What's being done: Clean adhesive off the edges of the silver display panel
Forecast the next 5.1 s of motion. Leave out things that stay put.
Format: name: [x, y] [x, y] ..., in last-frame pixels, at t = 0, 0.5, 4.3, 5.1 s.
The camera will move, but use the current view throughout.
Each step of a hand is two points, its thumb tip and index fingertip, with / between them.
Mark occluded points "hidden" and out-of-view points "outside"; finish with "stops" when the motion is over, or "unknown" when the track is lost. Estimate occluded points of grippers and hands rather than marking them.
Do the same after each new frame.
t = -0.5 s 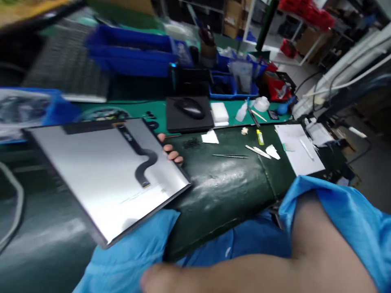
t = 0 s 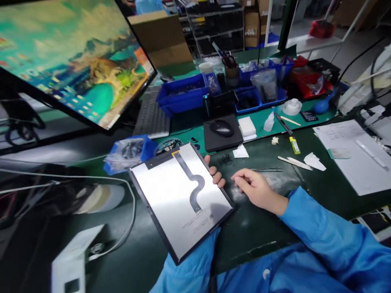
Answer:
right hand: [235, 178]/[232, 181] [236, 202]/[234, 206] [240, 203]/[240, 204] [241, 202]/[240, 205]

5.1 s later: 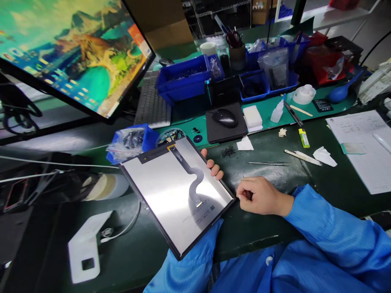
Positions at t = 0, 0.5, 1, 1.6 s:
silver display panel: [179, 193] [174, 191] [171, 191] [167, 190]
left hand: [200, 164]/[203, 152] [186, 162]/[199, 151] unknown
right hand: [244, 197]/[243, 200] [244, 198]/[244, 203] [244, 200]/[245, 205] [246, 203]/[246, 207]

